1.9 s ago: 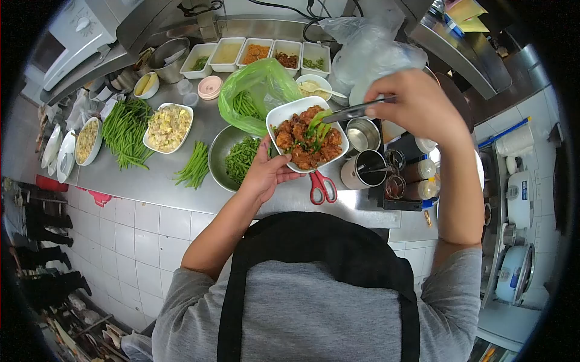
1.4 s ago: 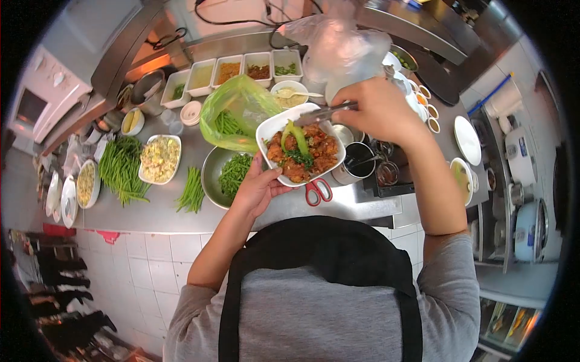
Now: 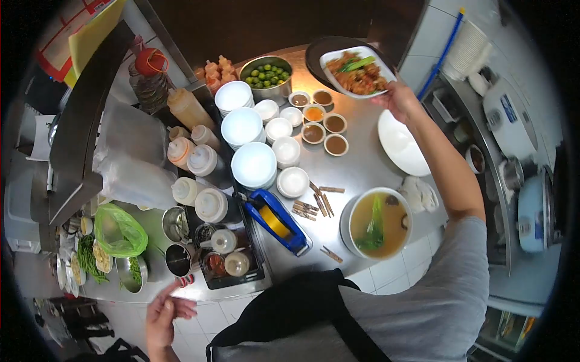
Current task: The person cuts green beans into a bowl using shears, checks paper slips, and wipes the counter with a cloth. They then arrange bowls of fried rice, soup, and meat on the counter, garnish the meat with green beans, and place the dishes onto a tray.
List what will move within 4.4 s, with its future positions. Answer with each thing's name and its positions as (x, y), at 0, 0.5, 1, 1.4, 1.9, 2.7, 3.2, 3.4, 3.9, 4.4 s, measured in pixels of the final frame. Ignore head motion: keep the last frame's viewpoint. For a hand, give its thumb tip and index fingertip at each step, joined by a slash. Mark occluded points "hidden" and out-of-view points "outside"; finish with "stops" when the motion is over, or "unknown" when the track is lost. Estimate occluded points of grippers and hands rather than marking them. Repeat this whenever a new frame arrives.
white square dish of fried meat with green garnish: (358, 72) (351, 63) stops
wooden clothespin: (332, 254) (332, 254) (332, 254) (332, 254) (332, 254) (323, 254) (326, 239) (318, 216) stops
wooden clothespin: (332, 189) (332, 189) (332, 189) (324, 180) (331, 192) (333, 179) stops
left hand: (171, 301)/(179, 285) (222, 336)/(227, 340) (227, 338)/(231, 338) (236, 343)/(238, 340) (250, 349)/(250, 347) (245, 341)/(245, 340) (246, 339)/(244, 336) (245, 336)/(243, 332) (214, 337)/(214, 333) (147, 316)/(148, 316)
right hand: (384, 84)/(376, 83) (356, 70)/(359, 68) (345, 120)/(344, 120) (332, 189)/(331, 188) (328, 200)/(329, 195) (330, 261)/(322, 253) (323, 254)/(326, 227) (317, 258)/(315, 241) (230, 323)/(218, 323) (144, 321)/(141, 321)

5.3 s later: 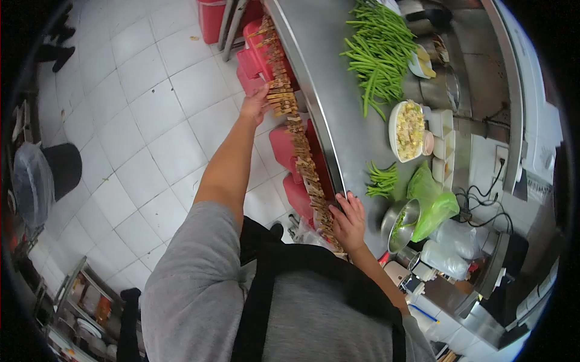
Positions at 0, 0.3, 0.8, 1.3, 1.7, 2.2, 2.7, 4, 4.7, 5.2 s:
wooden clothespin: (276, 88) (244, 108) (386, 261) (423, 309) (421, 289) hidden hidden hidden hidden hidden
left hand: (262, 84)/(268, 86) (235, 104)/(235, 104) (391, 330)/(395, 318) (412, 325)/(415, 319) (418, 315)/(421, 311) (418, 320)/(419, 319) (417, 316)/(418, 315) (419, 329)/(422, 330) (382, 264)/(385, 261) (382, 265)/(387, 263)
right hand: (338, 217)/(332, 208) (340, 225)/(341, 220) (400, 334)/(409, 331) (422, 311)/(425, 310) (421, 291)/(422, 292) (418, 283)/(418, 282) (412, 282)/(412, 283) (431, 296)/(437, 292) (432, 301)/(432, 298) (441, 199)/(440, 196)

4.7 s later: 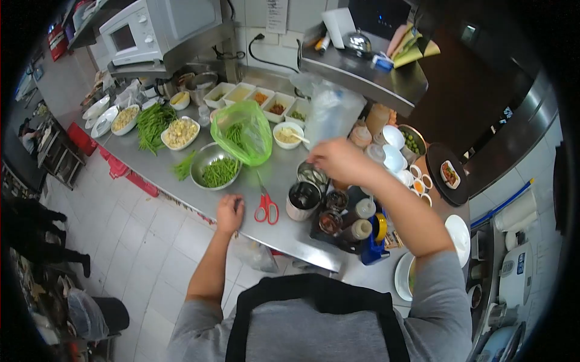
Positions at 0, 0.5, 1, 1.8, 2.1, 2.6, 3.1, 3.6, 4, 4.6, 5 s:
white paper order slip: hidden outside outside outside outside (229, 121) (142, 92) (151, 105) (147, 99) stops
left hand: (242, 205)/(240, 200) (243, 205)/(242, 199) (246, 207)/(244, 199) (245, 208)/(243, 200) (245, 214)/(245, 209) (202, 150)/(190, 117) (143, 97)/(141, 93) (153, 107)/(149, 106) (137, 89)/(131, 84) (124, 158)/(125, 150) (247, 94)/(254, 89)
right hand: (324, 161)/(316, 159) (293, 113)/(295, 113) (296, 115)/(297, 116) (274, 143)/(276, 142) outside (249, 124)/(228, 118) (238, 141)/(234, 125) (252, 141)/(255, 129) (276, 110)/(278, 109) (302, 115)/(304, 115) (308, 105)/(309, 107)

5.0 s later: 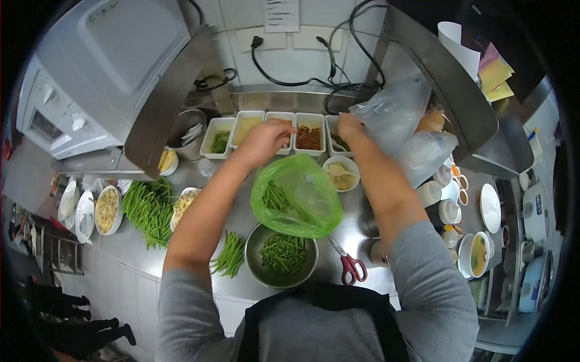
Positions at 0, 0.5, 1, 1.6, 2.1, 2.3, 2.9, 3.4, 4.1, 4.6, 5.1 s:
left hand: (285, 143)/(292, 134) (317, 136)/(316, 136) (308, 130)/(307, 131) (403, 209)/(405, 200) (483, 252)/(484, 251) (490, 249)/(489, 250) (467, 301)/(467, 298) (346, 344)/(345, 337) (396, 336)/(392, 331) (385, 345)/(380, 343) (375, 351)/(369, 348)
right hand: (343, 122)/(342, 122) (344, 127)/(341, 125) (343, 142)/(342, 136) (469, 292)/(469, 288) (488, 257)/(488, 253) (490, 254)/(490, 249) (493, 261)/(493, 259) (458, 226)/(458, 221) (455, 226)/(454, 223) (455, 215)/(455, 212) (455, 218)/(456, 213)

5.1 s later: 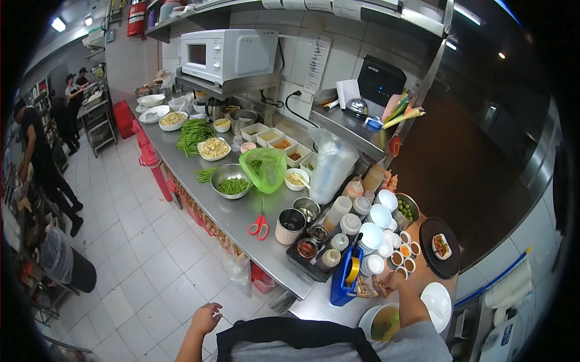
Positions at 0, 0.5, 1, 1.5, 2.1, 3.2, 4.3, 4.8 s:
left hand: (222, 317)/(220, 309) (214, 311)/(213, 303) (218, 311)/(216, 303) (213, 314)/(211, 306) (208, 314)/(206, 307) (159, 244)/(159, 235) (140, 123)/(142, 125) (156, 124)/(157, 126)
right hand: (383, 288)/(387, 284) (389, 295)/(392, 290) (389, 291)/(391, 289) (389, 290)/(388, 289) (391, 285)/(389, 286) (356, 200)/(354, 196) (159, 145)/(159, 144) (176, 133)/(180, 135)

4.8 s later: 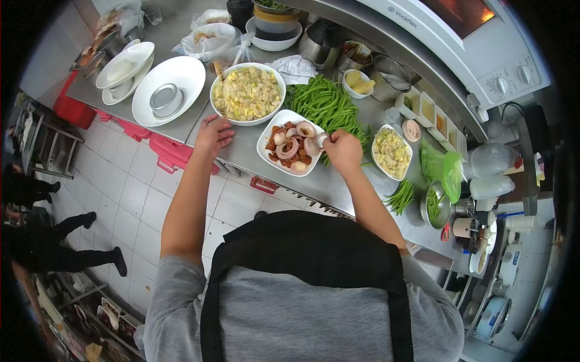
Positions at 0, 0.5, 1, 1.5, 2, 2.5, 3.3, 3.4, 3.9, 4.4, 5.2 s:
white square dish of meat with onion rings: (291, 143) (291, 143) (292, 144) (367, 235) (402, 325) (438, 327) (506, 234) (506, 226) (499, 222) stops
large round bowl of fried rice: (247, 93) (247, 93) (248, 94) (255, 164) (402, 278) (463, 292) (495, 256) (495, 254) (503, 237) (500, 228) (495, 231)
large white plate with serving spoon: (493, 238) (493, 238) (493, 238) (493, 238) (493, 238) (493, 238) (493, 238) (493, 238) (493, 238) (492, 247) (497, 261)
left hand: (224, 117)/(218, 117) (222, 118)/(214, 116) (233, 118)/(227, 111) (234, 196)/(239, 175) (381, 300)/(383, 281) (458, 294)/(458, 287) (489, 269)/(486, 260) (489, 268)/(485, 259) (498, 249)/(494, 241) (496, 235)/(493, 228) (493, 236)/(488, 235)
right hand: (324, 140)/(332, 142) (307, 128)/(316, 133) (304, 168)/(308, 159) (375, 264)/(379, 244) (395, 341)/(400, 334) (432, 337)/(435, 333) (503, 242)/(503, 238) (503, 234)/(503, 229) (498, 230)/(498, 225) (491, 252)/(492, 248) (492, 265)/(495, 261)

